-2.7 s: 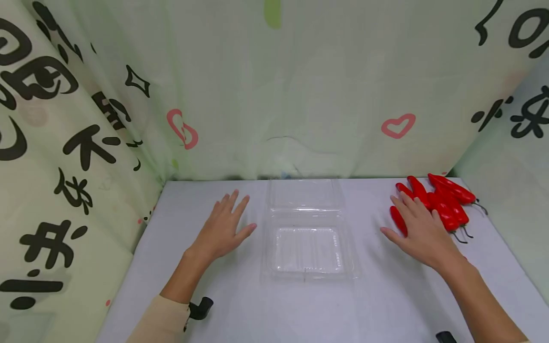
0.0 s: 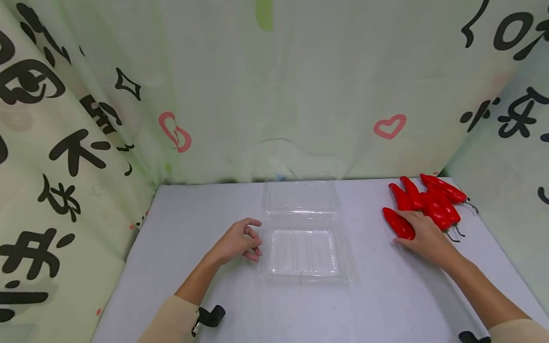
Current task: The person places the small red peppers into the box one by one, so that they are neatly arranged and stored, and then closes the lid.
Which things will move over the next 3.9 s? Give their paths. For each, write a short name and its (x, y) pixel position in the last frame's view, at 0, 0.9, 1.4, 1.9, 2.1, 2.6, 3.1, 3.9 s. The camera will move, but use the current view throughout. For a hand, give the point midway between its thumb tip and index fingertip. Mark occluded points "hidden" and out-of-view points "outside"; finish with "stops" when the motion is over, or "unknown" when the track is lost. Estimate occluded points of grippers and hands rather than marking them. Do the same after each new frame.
small red pepper: (399, 224) (395, 225) (394, 224) (388, 219) (383, 215) (367, 213) (349, 214) (327, 216)
right hand: (400, 229) (398, 230) (398, 228) (394, 224) (391, 222) (376, 218) (359, 218) (338, 220)

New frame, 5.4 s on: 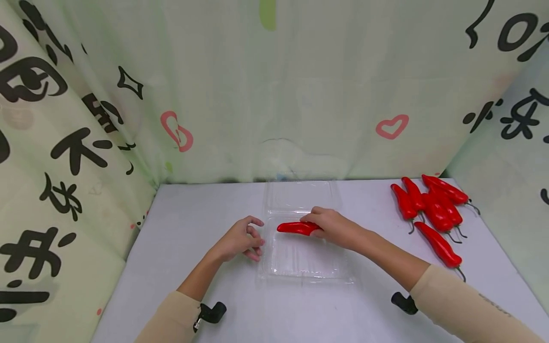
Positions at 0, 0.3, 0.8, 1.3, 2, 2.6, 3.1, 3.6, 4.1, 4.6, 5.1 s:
right hand: (313, 228) (311, 230) (310, 231) (310, 233) (310, 230) (310, 230) (311, 230) (319, 229) (343, 224) (373, 226) (410, 231)

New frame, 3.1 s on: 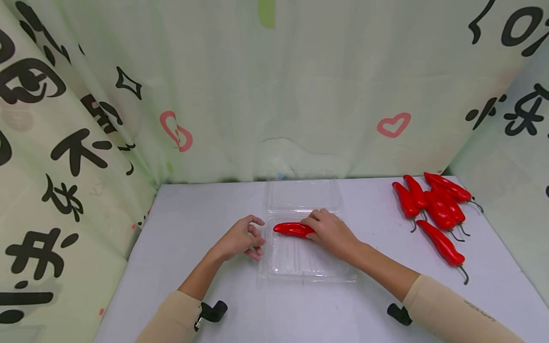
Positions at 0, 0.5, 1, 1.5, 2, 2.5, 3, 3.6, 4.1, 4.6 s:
small red pepper: (442, 243) (442, 243) (442, 243) (442, 243) (442, 243) (442, 243) (442, 242) (441, 241) (441, 239) (442, 231)
right hand: (311, 229) (319, 228) (344, 223) (374, 225) (412, 230) (434, 235) (440, 241) (440, 243) (442, 240) (441, 232)

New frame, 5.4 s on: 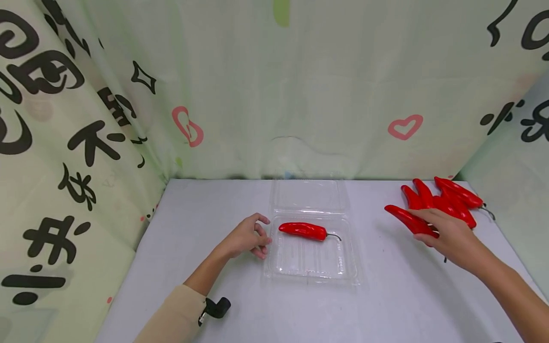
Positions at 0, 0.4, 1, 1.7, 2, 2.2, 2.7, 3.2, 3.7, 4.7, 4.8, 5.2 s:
small red pepper: (412, 222) (394, 220) (363, 218) (338, 219) (332, 219) (325, 222) (315, 231) (308, 237) (306, 240) stops
right hand: (416, 227) (399, 225) (369, 224) (345, 223) (338, 223) (333, 223) (323, 231) (316, 236) (314, 240) stops

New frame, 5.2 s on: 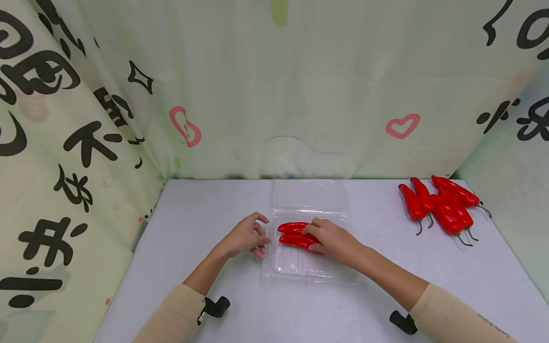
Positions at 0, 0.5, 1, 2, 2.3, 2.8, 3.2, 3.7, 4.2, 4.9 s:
right hand: (313, 242) (312, 241) (312, 241) (313, 240) (317, 237) (339, 227) (363, 217) (391, 209) (406, 201) (411, 199)

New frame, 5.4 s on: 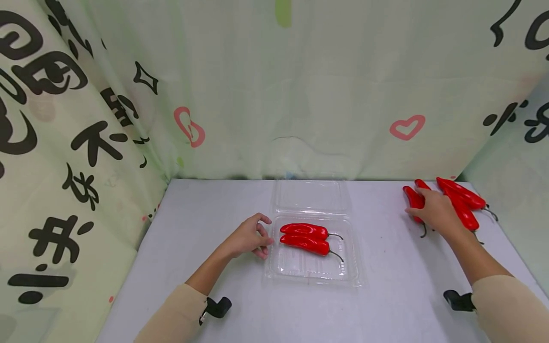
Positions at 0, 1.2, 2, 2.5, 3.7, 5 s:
small red pepper: (416, 202) (411, 206) (409, 208) (407, 209) (386, 208) (340, 217)
right hand: (417, 203) (414, 210) (415, 211) (413, 212) (394, 211) (349, 218)

